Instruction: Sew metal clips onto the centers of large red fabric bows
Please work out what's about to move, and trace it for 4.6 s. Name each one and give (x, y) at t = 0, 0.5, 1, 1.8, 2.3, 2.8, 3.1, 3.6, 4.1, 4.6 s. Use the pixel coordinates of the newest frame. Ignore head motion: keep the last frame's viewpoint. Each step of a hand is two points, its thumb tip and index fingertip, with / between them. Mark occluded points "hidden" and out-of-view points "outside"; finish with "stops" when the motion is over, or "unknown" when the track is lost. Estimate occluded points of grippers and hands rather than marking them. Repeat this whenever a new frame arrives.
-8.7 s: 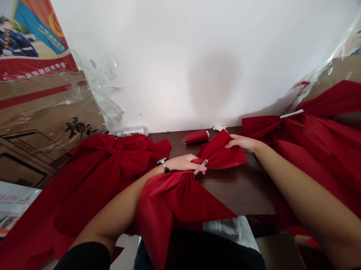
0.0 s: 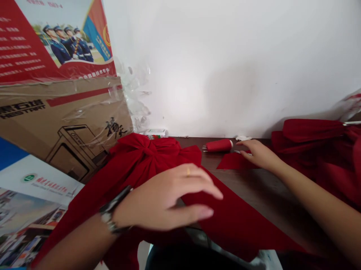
red thread spool: (218, 146) (221, 144) (220, 153) (219, 154) (246, 127) (256, 122) (258, 120) (212, 148) (217, 155) (217, 155)
large red fabric bow: (146, 162) (146, 162) (146, 162) (151, 170) (145, 167) (242, 181) (227, 179) (226, 187) stops
left hand: (210, 210)/(219, 198) (221, 147)/(217, 139) (221, 160)/(218, 149) (176, 145)/(186, 146) (141, 156)/(143, 156) (244, 159)/(243, 163) (228, 160)/(229, 154) (216, 151)/(221, 148) (224, 160)/(224, 154) (224, 160)/(222, 154)
right hand: (241, 150)/(235, 145) (243, 151)/(237, 148) (232, 152)/(229, 149) (231, 159)/(226, 146) (251, 139)/(258, 127) (260, 135)/(264, 124) (261, 132)/(269, 122) (227, 158)/(227, 148) (237, 148)/(236, 148) (240, 147)/(239, 147)

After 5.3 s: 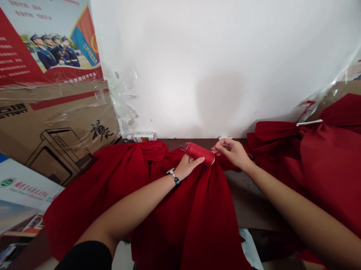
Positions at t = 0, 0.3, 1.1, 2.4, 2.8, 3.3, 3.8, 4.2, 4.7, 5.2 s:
red thread spool: (200, 154) (200, 154) (201, 155) (196, 150) (194, 150) (195, 152) (192, 150) (185, 146) (191, 148) (178, 138)
left hand: (204, 157)/(204, 154) (204, 157)/(204, 154) (206, 161)/(205, 154) (199, 152)/(201, 151) (196, 148)/(200, 150) (199, 153)/(199, 151) (195, 148)/(199, 149) (185, 143)/(190, 146) (195, 148)/(194, 147) (183, 138)/(180, 136)
right hand: (216, 147)/(217, 148) (216, 146)/(217, 147) (215, 148)/(218, 150) (213, 155)/(209, 151) (213, 152)/(214, 154) (212, 154)/(210, 156) (213, 151)/(214, 153) (218, 154)/(215, 157) (235, 137)/(233, 138) (236, 135)/(234, 136)

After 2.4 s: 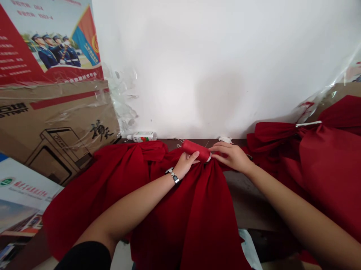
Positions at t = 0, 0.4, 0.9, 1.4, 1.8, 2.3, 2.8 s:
red thread spool: (196, 151) (194, 150) (195, 152) (192, 150) (185, 147) (191, 149) (178, 138)
left hand: (199, 152)/(201, 151) (196, 149)/(200, 150) (199, 153)/(199, 151) (195, 148)/(199, 149) (185, 144)/(190, 147) (195, 149)/(194, 147) (183, 138)/(180, 136)
right hand: (213, 156)/(209, 152) (213, 153)/(213, 155) (212, 154)/(210, 156) (213, 151)/(213, 154) (218, 154)/(215, 158) (234, 137)/(233, 138) (236, 136)/(234, 137)

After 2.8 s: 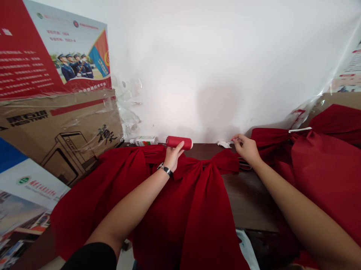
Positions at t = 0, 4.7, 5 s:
red thread spool: (179, 143) (166, 146) (180, 155)
left hand: (184, 143)/(181, 141) (162, 139)/(171, 133) (175, 148)/(184, 140)
right hand: (233, 141)/(232, 142) (261, 132)/(257, 133) (200, 175)/(201, 179)

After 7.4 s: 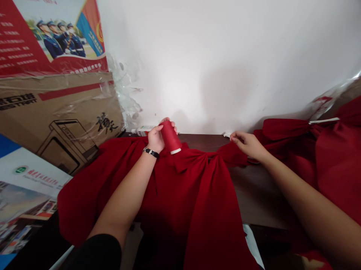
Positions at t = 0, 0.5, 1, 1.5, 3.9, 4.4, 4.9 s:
red thread spool: (170, 137) (157, 125) (160, 132) hidden (189, 134) stops
left hand: (164, 125)/(169, 122) (149, 118)/(145, 120) (161, 121)/(155, 117) unknown
right hand: (232, 139)/(231, 142) (238, 145)/(241, 148) (266, 131)/(263, 130) (274, 129)/(271, 128) unknown

